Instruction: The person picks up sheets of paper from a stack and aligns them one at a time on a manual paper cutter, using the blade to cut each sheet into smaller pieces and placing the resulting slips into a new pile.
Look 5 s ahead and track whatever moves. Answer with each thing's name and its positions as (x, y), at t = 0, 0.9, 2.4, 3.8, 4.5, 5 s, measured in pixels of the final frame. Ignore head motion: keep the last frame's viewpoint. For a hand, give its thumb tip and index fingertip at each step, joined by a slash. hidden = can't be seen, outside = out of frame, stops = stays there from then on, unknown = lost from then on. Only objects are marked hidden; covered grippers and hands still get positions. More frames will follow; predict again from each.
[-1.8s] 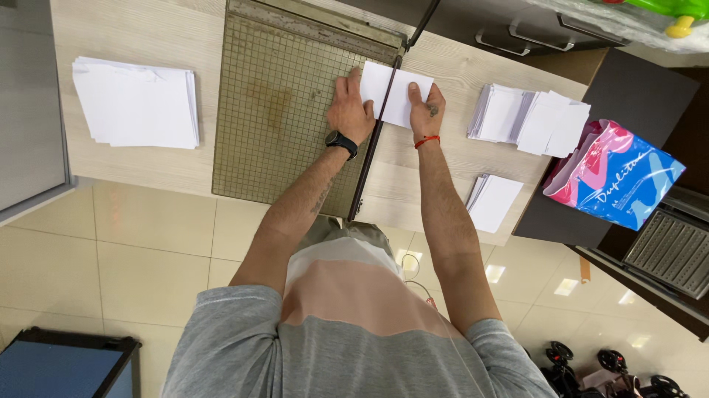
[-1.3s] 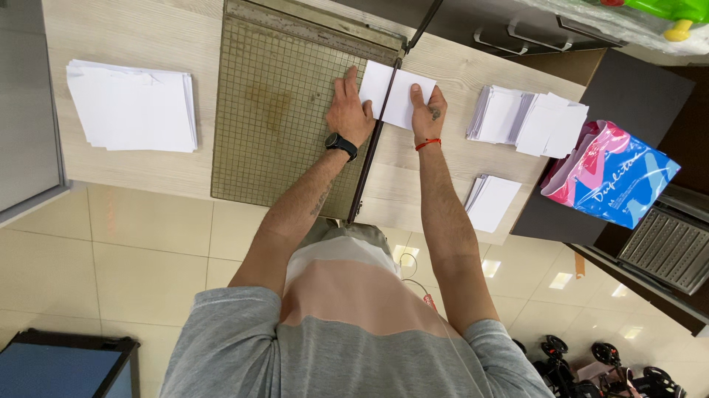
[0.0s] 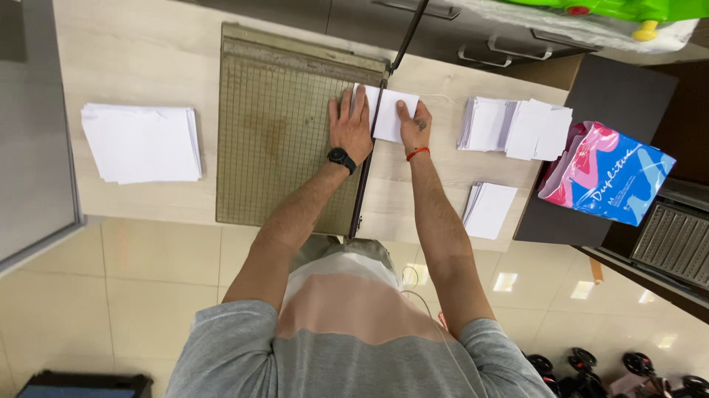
black paper cutter blade arm: (411, 30) (411, 30) (378, 166) (376, 158) (403, 176) outside
small bunch of white paper sheets: (387, 114) (382, 100) (385, 99) (387, 104) (386, 100) (390, 92)
left hand: (362, 121)/(366, 94) (370, 102)/(378, 70) (374, 107)/(377, 78) (372, 110)/(378, 81) (375, 105)/(380, 77) (379, 93)/(379, 61)
right hand: (396, 99)/(397, 104) (422, 18)/(433, 4) (360, 274)/(378, 253) (348, 261)/(367, 241) (379, 221)/(414, 205) outside

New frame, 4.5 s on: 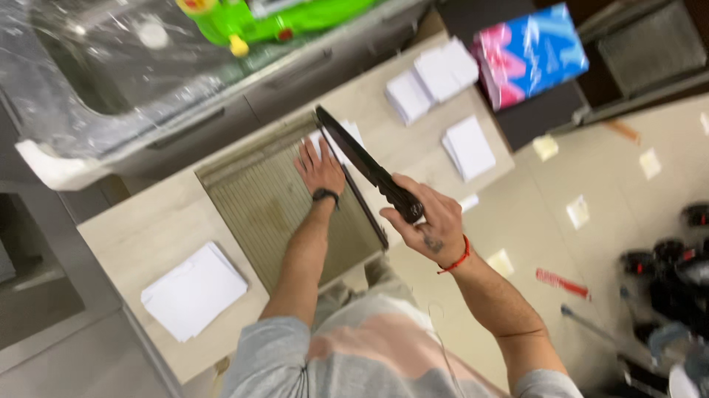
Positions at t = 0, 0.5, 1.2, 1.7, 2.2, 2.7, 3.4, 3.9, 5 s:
black paper cutter blade arm: (367, 164) outside outside (317, 82) stops
small bunch of white paper sheets: (337, 144) (327, 136) (333, 129) (351, 119) (357, 126) (364, 141) (449, 182) (433, 172) (432, 77)
left hand: (332, 152)/(320, 133) (327, 142)/(311, 124) (328, 143)/(314, 120) (334, 138)/(330, 122) (346, 145)/(330, 123) (362, 163)/(352, 132) (428, 187)/(425, 176) (414, 175)/(419, 167) (405, 96)/(401, 96)
right hand: (382, 209)/(392, 177) outside outside (341, 93)/(346, 90) (355, 132)/(357, 133) (415, 198)/(420, 207) (444, 192)/(444, 193) (427, 177)/(426, 169) (482, 148)/(478, 148)

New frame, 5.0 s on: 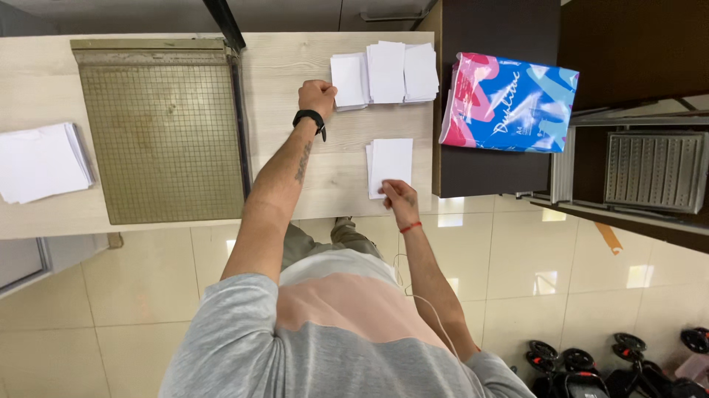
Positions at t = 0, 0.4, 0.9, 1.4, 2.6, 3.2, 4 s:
small bunch of white paper sheets: (349, 81) (357, 96) (357, 96) hidden hidden hidden hidden
small bunch of white paper sheets: (391, 166) (391, 166) (391, 166) (391, 166) (414, 150) (419, 152) (421, 147)
left hand: (338, 88)/(337, 85) (343, 92)/(337, 101) (368, 199)/(372, 182) (386, 205)/(387, 181) (403, 194)/(392, 172) (405, 197)/(395, 171) (401, 191)/(390, 168)
right hand: (383, 183)/(382, 180) (398, 199)/(400, 194) (382, 195)/(387, 170) (395, 192)/(405, 163) (408, 185)/(413, 155) (409, 186)/(418, 157) (417, 170)/(420, 156)

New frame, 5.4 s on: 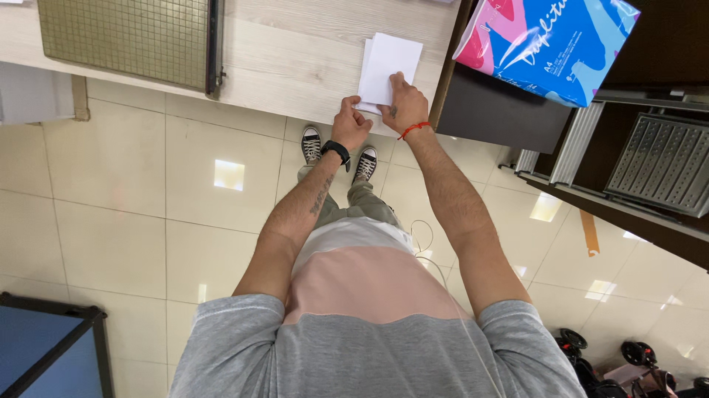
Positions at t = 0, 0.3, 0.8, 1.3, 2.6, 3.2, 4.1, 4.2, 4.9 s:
small bunch of white paper sheets: (391, 70) (390, 70) (391, 71) (392, 68) (328, 88) (313, 89) (229, 41) (219, 32) outside
left hand: (370, 121)/(359, 99) (370, 121)/(358, 100) (368, 125)/(358, 100) (369, 119)/(360, 101) (306, 89)/(305, 80) (300, 90)/(304, 82) (226, 45)/(224, 34) (199, 36)/(204, 20) outside
right hand: (380, 107)/(394, 79) (379, 109)/(393, 79) (378, 111)/(387, 73) (379, 107)/(388, 72) (355, 90)/(351, 81) (328, 90)/(325, 80) (239, 72)/(228, 26) (255, 37)/outside outside

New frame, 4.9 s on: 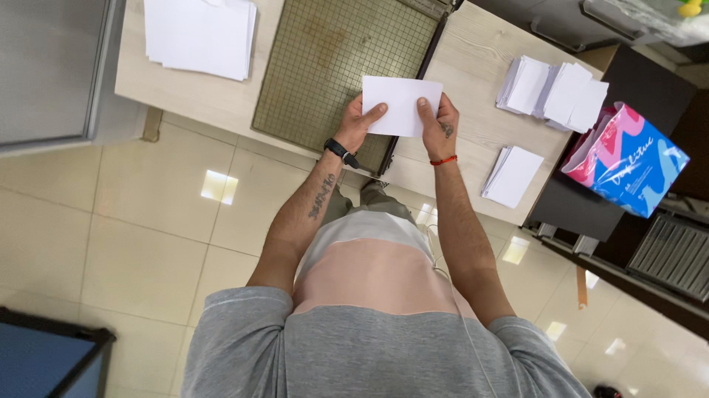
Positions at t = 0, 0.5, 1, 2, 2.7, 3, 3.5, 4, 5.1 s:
small bunch of white paper sheets: (401, 106) (396, 99) (369, 81) (412, 52) (414, 51) (414, 51) (413, 49) (414, 49) (438, 24)
left hand: (387, 103)/(385, 97) (390, 97)/(384, 91) (363, 79)/(353, 72) (390, 53)/(384, 24) (398, 53)/(378, 13) (397, 54)/(380, 14) (397, 51)/(377, 14) (393, 49)/(402, 29) (432, 24)/outside
right hand: (418, 93)/(415, 96) (411, 89)/(414, 91) (426, 90)/(421, 94) (422, 47)/(422, 48) (426, 48)/(427, 51) (426, 47)/(427, 50) (426, 45)/(428, 52) (424, 46)/(425, 49) outside

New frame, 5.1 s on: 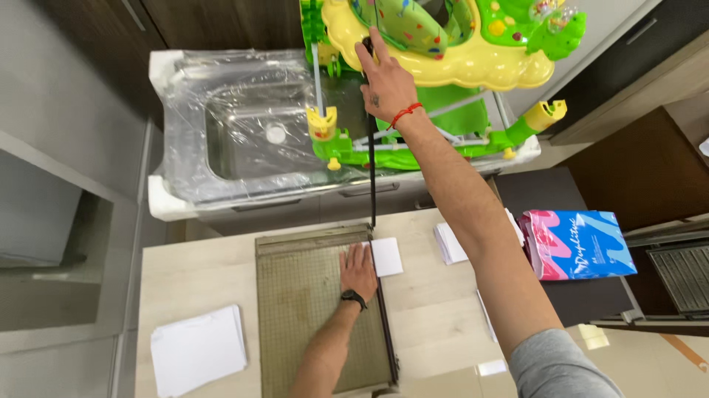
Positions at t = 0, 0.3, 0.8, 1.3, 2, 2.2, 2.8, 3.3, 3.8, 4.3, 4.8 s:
black paper cutter blade arm: (371, 133) (368, 139) (395, 323) (400, 316) (391, 313) (389, 314) (406, 325) (421, 283) (413, 330) (400, 314) (394, 313)
small bunch of white paper sheets: (379, 258) (376, 259) (383, 265) (386, 265) (388, 271) (388, 271) (386, 266) (390, 259) (393, 265) (396, 264) (399, 271)
left hand: (374, 260)/(369, 240) (373, 262)/(366, 242) (373, 273)/(369, 254) (376, 274)/(371, 254) (376, 274)/(373, 257) (374, 274)/(373, 256) (371, 271)/(367, 254) (375, 269)/(372, 249) (377, 270)/(374, 252) stops
right hand: (365, 85)/(358, 50) (356, 79)/(350, 45) outside outside outside outside outside (419, 296)/(438, 291) outside outside outside

